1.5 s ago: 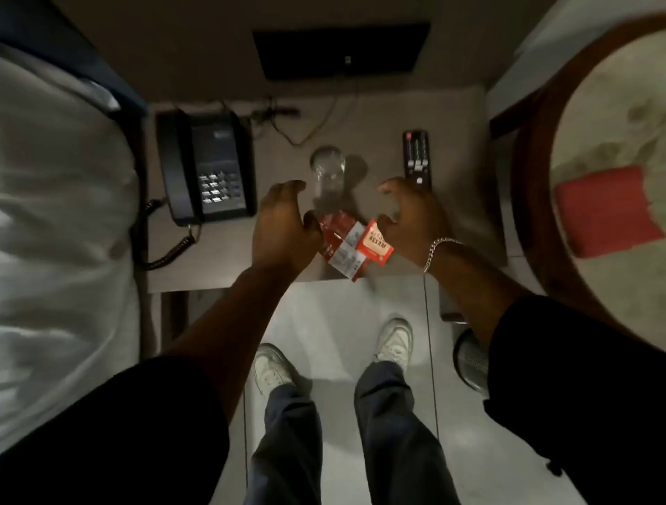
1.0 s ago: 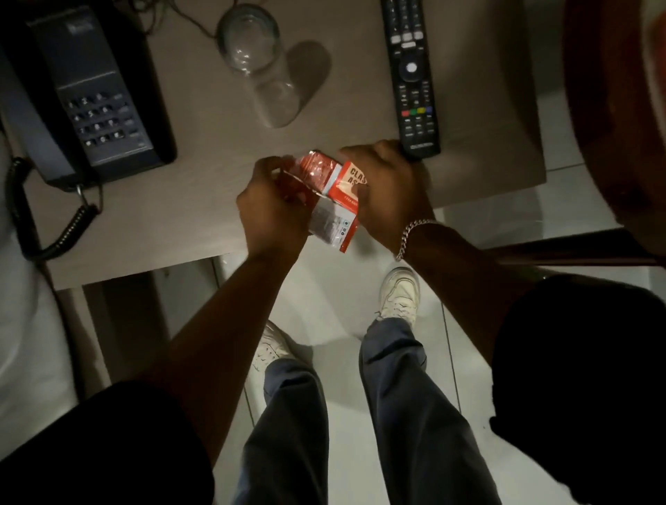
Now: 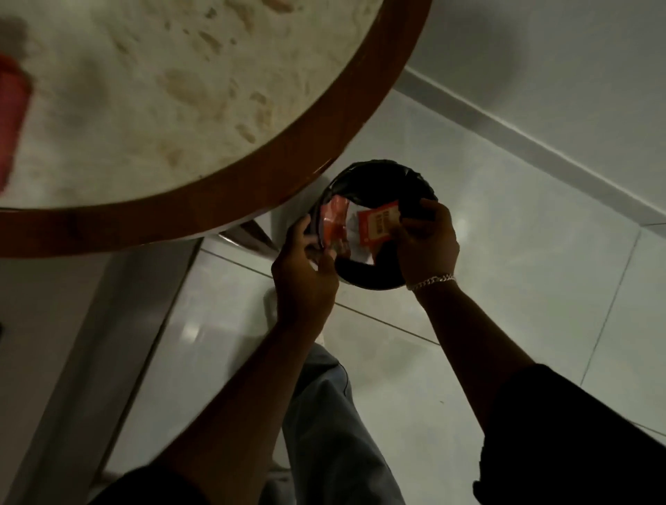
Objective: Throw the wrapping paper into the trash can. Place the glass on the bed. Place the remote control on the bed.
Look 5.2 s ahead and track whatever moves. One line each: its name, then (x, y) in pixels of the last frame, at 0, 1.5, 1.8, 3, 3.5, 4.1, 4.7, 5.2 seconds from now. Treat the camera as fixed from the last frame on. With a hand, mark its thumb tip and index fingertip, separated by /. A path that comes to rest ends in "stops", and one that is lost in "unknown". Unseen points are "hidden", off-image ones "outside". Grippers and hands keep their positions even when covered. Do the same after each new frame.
left hand: (326, 251)/(308, 220) outside unknown
right hand: (398, 225)/(419, 206) outside unknown

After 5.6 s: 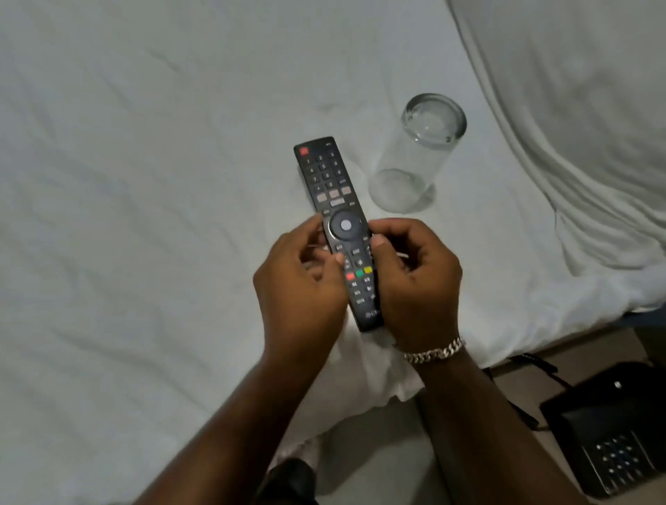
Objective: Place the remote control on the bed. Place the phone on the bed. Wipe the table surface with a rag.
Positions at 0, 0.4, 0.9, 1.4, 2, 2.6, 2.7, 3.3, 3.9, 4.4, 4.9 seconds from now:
black remote control: (346, 231) (360, 237) (360, 237) (360, 237) (360, 237) (360, 237) (360, 237) hidden hidden hidden hidden
black corded telephone: (609, 432) (609, 432) (609, 432) (625, 431) outside (503, 199) (513, 198) hidden hidden hidden hidden
left hand: (341, 255)/(338, 219) (474, 316)/(467, 303) (664, 447)/(652, 412) (636, 409)/(612, 381) (664, 303)/(661, 248) (512, 227)/(508, 180) (537, 242)/(516, 187) outside outside outside outside
right hand: (388, 244)/(381, 236) (550, 356)/(546, 343) outside (632, 468)/outside outside (549, 222)/(563, 185) (568, 234)/(587, 205) outside outside outside outside

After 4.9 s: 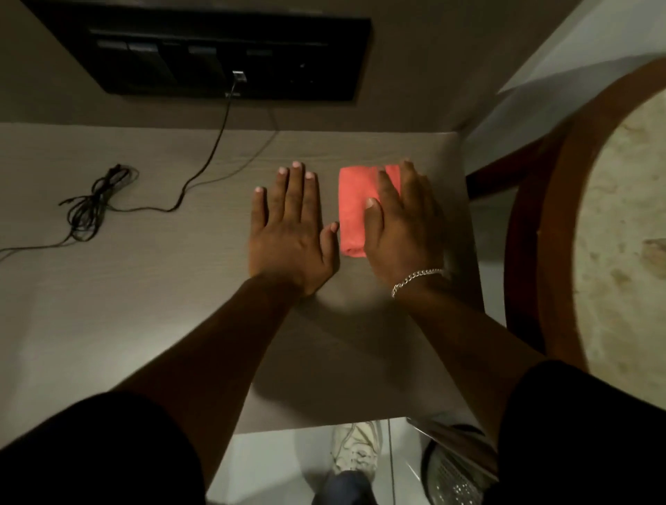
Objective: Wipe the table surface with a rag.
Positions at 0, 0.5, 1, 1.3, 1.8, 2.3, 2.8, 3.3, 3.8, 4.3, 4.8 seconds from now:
folded red rag: (369, 208) (400, 188) (413, 171) (395, 253) (364, 304) (251, 200) (219, 338) (139, 208) (98, 342) (33, 228) (10, 179)
left hand: (330, 222)/(304, 175) (339, 212)/(304, 160) (341, 217)/(308, 163) (338, 219)/(305, 166) (302, 239)/(280, 181) (234, 213)/(204, 160) (167, 245)/(132, 186) (122, 230)/(92, 171) (17, 284)/outside (48, 219)/(27, 197) (22, 173)/outside
right hand: (373, 203)/(384, 175) (385, 189)/(436, 166) (384, 175)/(426, 144) (365, 271)/(399, 227) (337, 311)/(369, 260) (252, 210)/(256, 153) (220, 380)/(192, 325) (148, 231)/(149, 165) (100, 374)/(86, 313) (133, 250)/(145, 209) (80, 192)/(89, 147)

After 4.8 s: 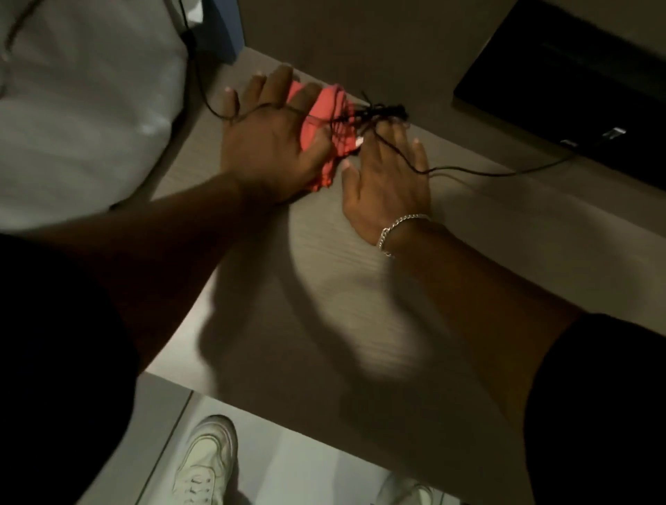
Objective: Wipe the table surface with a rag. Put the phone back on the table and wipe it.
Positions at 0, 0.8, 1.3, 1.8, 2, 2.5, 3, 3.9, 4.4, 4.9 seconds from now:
black corded telephone: hidden hidden hidden hidden hidden hidden hidden (233, 265) (291, 184) (285, 174)
folded red rag: (317, 133) (256, 184) (341, 333) (393, 346) (379, 368) (385, 361) (392, 352) (392, 352) (392, 352) (369, 355)
left hand: (328, 131)/(310, 87) (254, 183)/(238, 135) (349, 361)/(322, 292) (405, 385)/(391, 305) (384, 370)/(353, 283) unknown
right hand: (352, 167)/(370, 128) (346, 166)/(370, 120) (356, 189)/(373, 141) (422, 300)/(406, 262) (412, 318)/(404, 278) unknown

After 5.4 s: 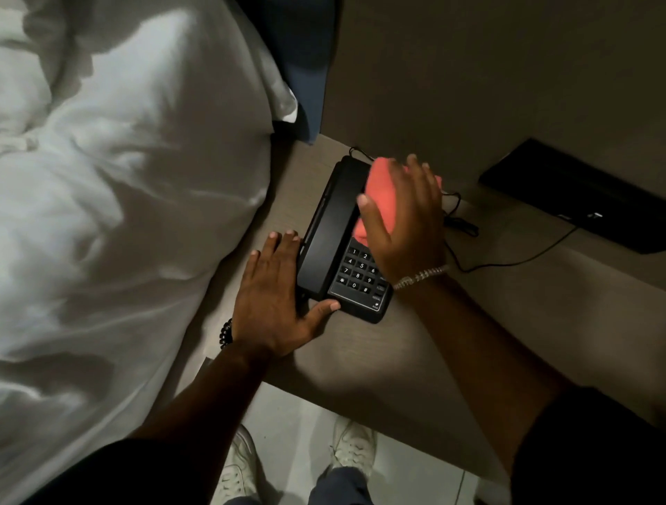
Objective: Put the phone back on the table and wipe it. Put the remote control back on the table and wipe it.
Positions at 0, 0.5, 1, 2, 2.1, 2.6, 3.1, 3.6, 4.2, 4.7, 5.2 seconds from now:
black remote control: outside outside outside outside outside outside outside outside outside outside (632, 416)
folded red rag: (390, 200) (366, 261) (366, 303) (312, 293) (308, 301) outside hidden hidden (363, 354) outside (649, 438)
left hand: (337, 297)/(292, 234) (335, 300)/(292, 237) (336, 297)/(291, 238) (315, 303)/(293, 242) (302, 314)/(282, 249) outside outside outside (363, 433)/(440, 499) outside (613, 393)/(622, 404)
right hand: (364, 198)/(395, 161) (339, 256)/(370, 213) (354, 318)/(359, 267) (302, 319)/(291, 270) (301, 324)/(288, 274) outside unknown

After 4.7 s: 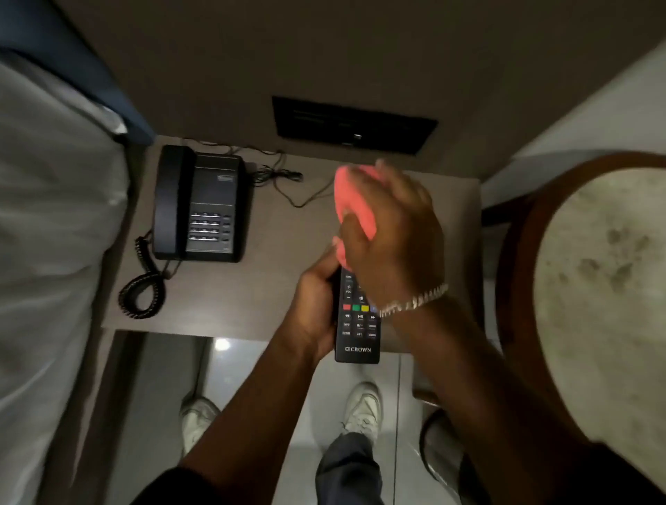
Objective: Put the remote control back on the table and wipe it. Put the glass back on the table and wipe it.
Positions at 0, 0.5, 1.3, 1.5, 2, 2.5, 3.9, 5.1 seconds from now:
clear drinking glass: outside outside outside outside outside outside (314, 229) (365, 216)
black remote control: (358, 286) (412, 266) (405, 244) stops
folded red rag: (359, 210) (421, 276) (343, 237) (180, 213) outside outside (371, 268) (583, 306)
left hand: (346, 243)/(382, 248) (405, 257)/(411, 262) (301, 209)/(303, 198) (106, 209)/(108, 195) outside outside (321, 224)/(302, 202) (575, 302)/(590, 278)
right hand: (358, 213)/(364, 170) (414, 272)/(425, 246) (336, 234)/(345, 200) (168, 212)/(166, 164) outside outside (370, 247)/(371, 228) (588, 313)/(638, 289)

